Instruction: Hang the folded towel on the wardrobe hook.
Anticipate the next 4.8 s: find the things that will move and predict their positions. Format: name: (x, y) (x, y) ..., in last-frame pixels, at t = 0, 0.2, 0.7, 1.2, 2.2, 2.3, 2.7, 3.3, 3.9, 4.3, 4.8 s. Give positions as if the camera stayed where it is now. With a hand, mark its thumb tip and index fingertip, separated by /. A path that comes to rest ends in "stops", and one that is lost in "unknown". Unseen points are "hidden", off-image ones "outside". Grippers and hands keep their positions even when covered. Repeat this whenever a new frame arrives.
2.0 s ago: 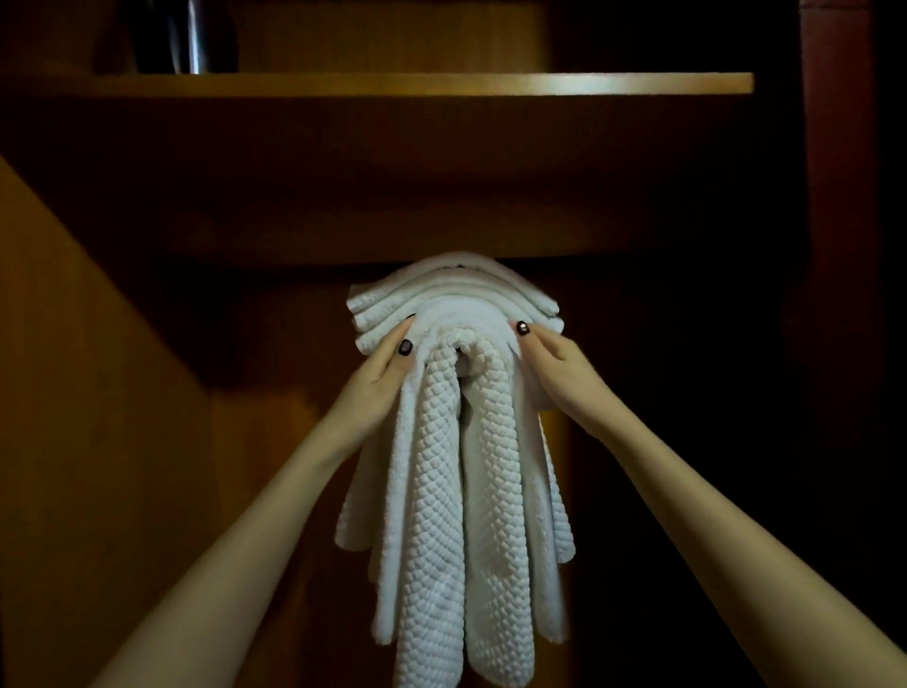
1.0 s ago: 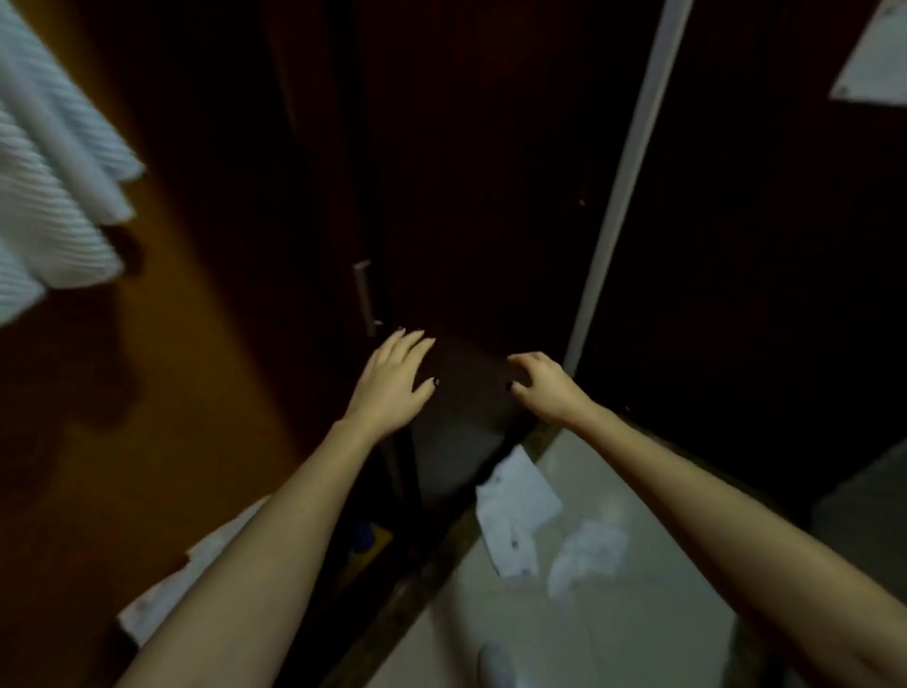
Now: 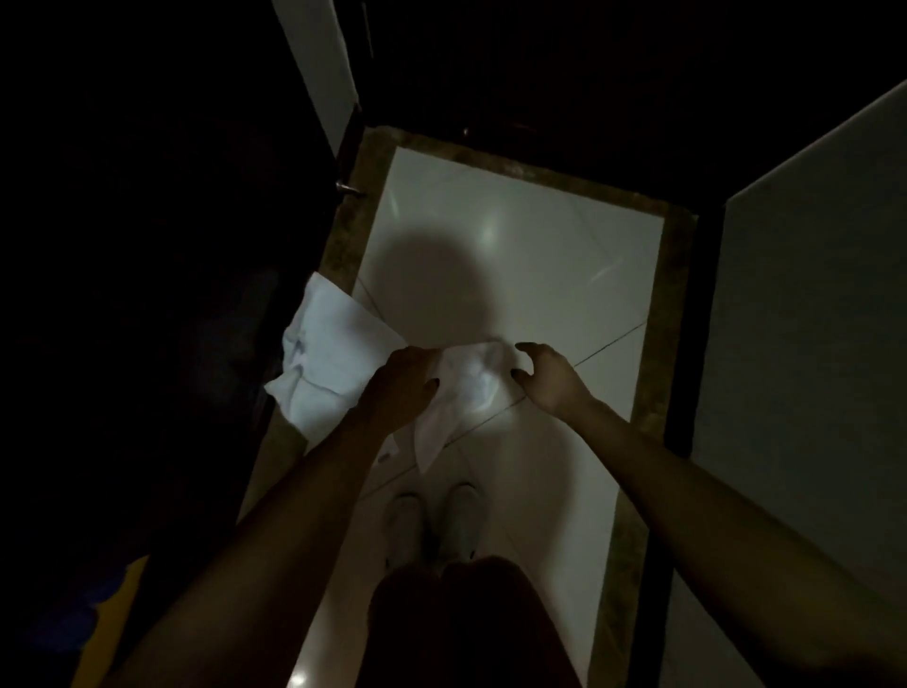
small white towel with tag: (462, 393) (462, 393) (451, 397) (476, 310) hidden hidden hidden hidden hidden hidden hidden
left hand: (436, 378)/(433, 346) (444, 366)/(437, 346) (446, 361)/(441, 364) (430, 294)/(427, 298) unknown
right hand: (516, 372)/(521, 346) (493, 371)/(502, 349) (480, 361)/(485, 359) (503, 294)/(511, 302) unknown

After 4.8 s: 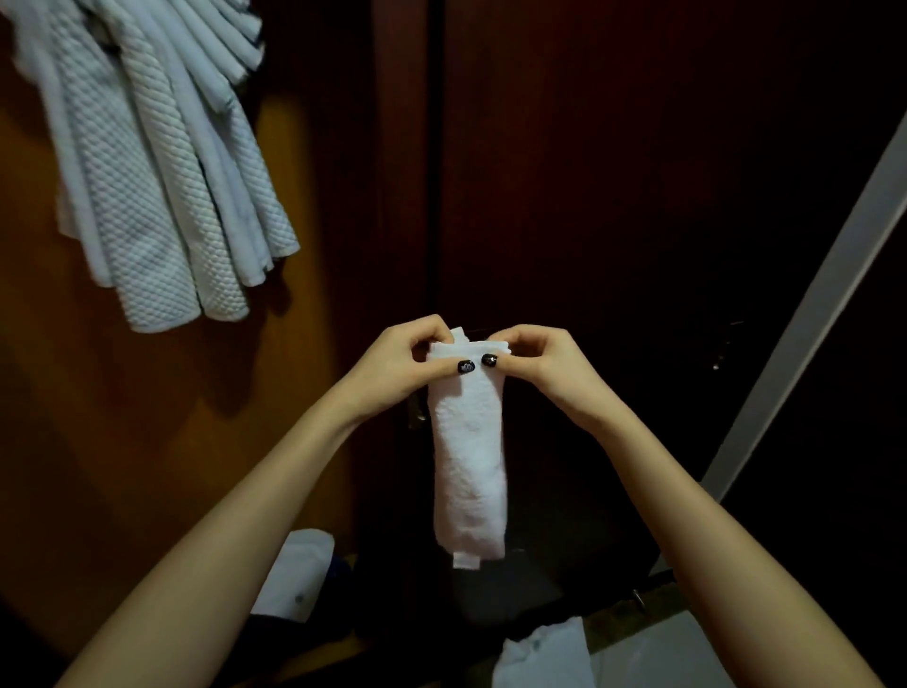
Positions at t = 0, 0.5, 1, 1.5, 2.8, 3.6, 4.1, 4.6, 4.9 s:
small white towel with tag: (469, 451) (407, 424) (394, 401) (364, 388) (310, 327) (146, 320) (119, 326) (113, 286) (139, 295)
left hand: (470, 364)/(448, 362) (394, 314)/(387, 328) (379, 325)/(372, 322) (378, 321)/(382, 305) (271, 257)/(271, 234) (58, 249)/(44, 213) (36, 236)/(25, 201) (27, 220)/outside (52, 237)/(22, 198)
right hand: (486, 361)/(484, 354) (402, 337)/(401, 334) (391, 328)/(396, 327) (403, 272)/(394, 272) (331, 351)/(338, 322) (214, 345)/(227, 346) (185, 366)/(184, 403) (219, 342)/(199, 320) (229, 348)/(243, 333)

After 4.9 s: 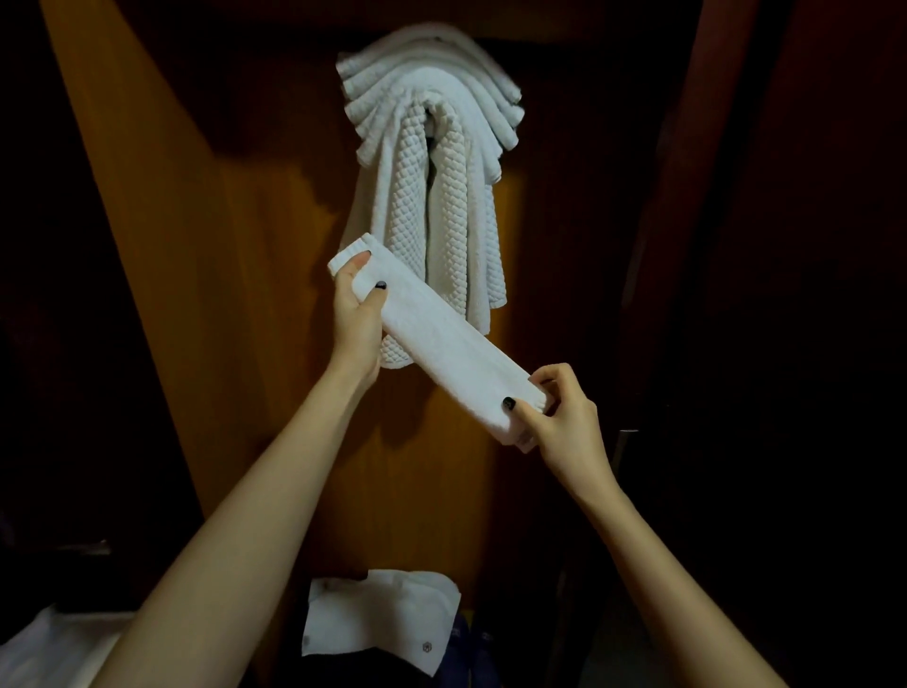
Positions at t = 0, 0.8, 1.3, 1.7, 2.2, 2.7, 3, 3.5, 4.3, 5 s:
small white towel with tag: (441, 342) (445, 384) (436, 371) (440, 300) (442, 121) (435, 34) (432, 63) (429, 58) (433, 57) (438, 59)
left hand: (381, 289)/(365, 257) (390, 309)/(380, 286) (387, 323)/(355, 287) (379, 280)/(369, 248) (350, 125)/(351, 94) (351, 40)/(350, 10) (358, 88)/(360, 72) (355, 77)/(363, 79) (397, 58)/(408, 61) (442, 155)/(436, 118)
right hand: (511, 400)/(530, 388) (508, 449)/(516, 461) (523, 412)/(523, 404) (532, 331)/(518, 311) (535, 135)/(525, 119) (515, 43)/(506, 39) (500, 112)/(491, 112) (495, 87)/(494, 117) (461, 80)/(453, 72) (479, 161)/(488, 128)

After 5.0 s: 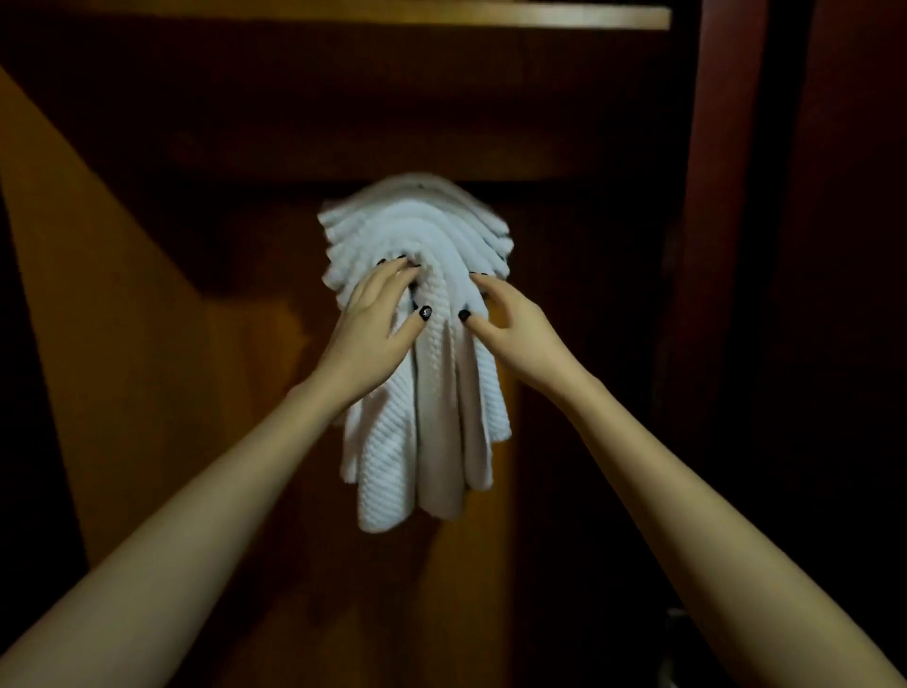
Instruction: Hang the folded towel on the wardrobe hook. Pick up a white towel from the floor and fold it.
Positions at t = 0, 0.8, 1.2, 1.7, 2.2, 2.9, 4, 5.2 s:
left hand: (421, 307)/(415, 268) outside outside outside outside outside outside outside
right hand: (463, 312)/(471, 274) outside outside outside outside outside outside outside

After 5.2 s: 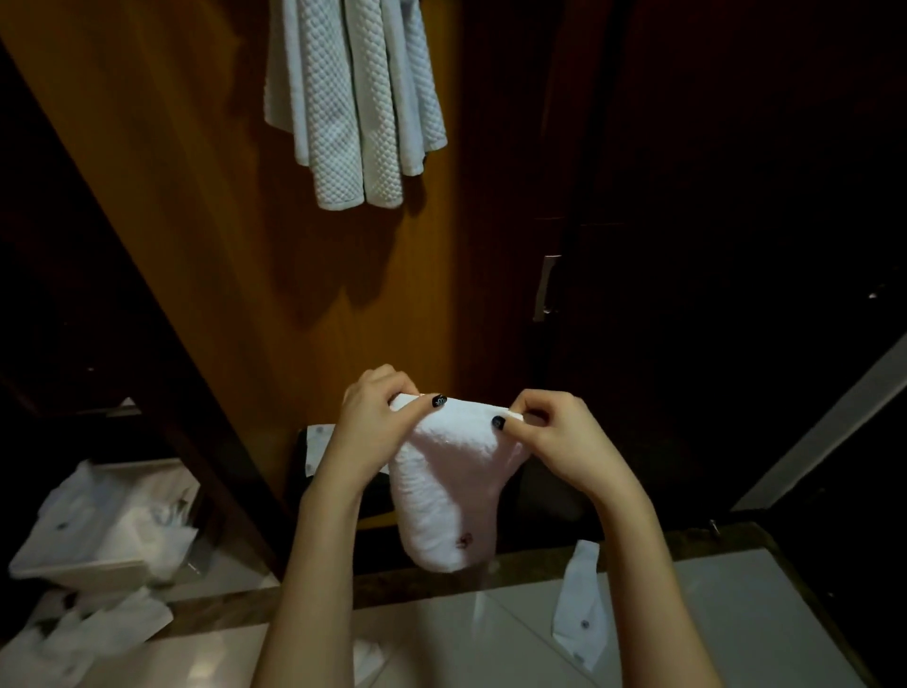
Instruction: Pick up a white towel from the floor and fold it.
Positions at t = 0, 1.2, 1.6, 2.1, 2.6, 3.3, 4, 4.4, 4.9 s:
white towel with red flower: (452, 479) (507, 448) (531, 478) (513, 471) (514, 484) (481, 458) (493, 375) (502, 395) (501, 413)
left hand: (437, 395)/(417, 412) (462, 387)/(442, 321) (497, 411)/(499, 417) (529, 407)/(496, 409) (509, 405)/(489, 415) (472, 379)/(455, 376) (465, 309)/(473, 283) (481, 331)/(495, 294) (485, 339)/(505, 305)
right hand: (496, 416)/(511, 436) (554, 374)/(536, 359) (551, 403)/(530, 386) (549, 403)/(546, 384) (518, 394)/(514, 382) (489, 377)/(499, 377) (527, 356)/(523, 350) (514, 330)/(515, 302) (508, 338)/(504, 326)

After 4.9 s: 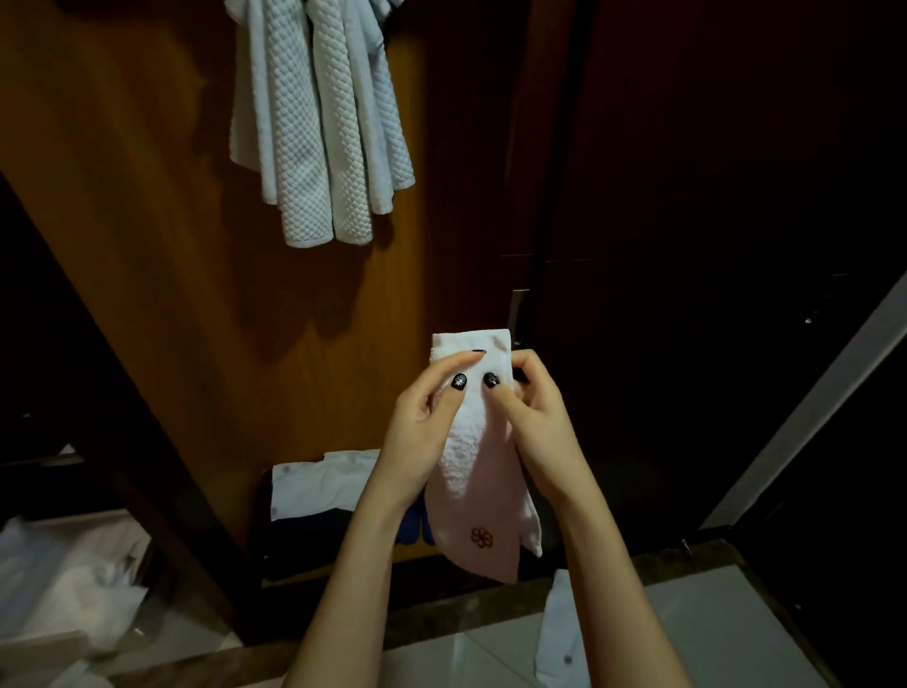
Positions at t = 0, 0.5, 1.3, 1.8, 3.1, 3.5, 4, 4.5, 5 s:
white towel with red flower: (479, 454) (479, 468) (486, 448) (469, 366) (500, 372) (481, 371) (488, 380) (446, 352) (334, 98)
left hand: (461, 380)/(480, 347) (468, 383)/(473, 346) (480, 369)/(481, 343) (436, 282)/(430, 258) (469, 289)/(451, 256) (451, 286)/(430, 247) (410, 332)/(413, 304) (354, 333)/(370, 318) (219, 98)/(216, 47)
right hand: (484, 379)/(479, 367) (484, 366)/(475, 356) (511, 385)/(519, 350) (510, 448)/(515, 434) (555, 455)/(543, 461) (540, 451)/(527, 464) (591, 422)/(583, 398) (540, 375)/(536, 347) (459, 112)/(439, 78)

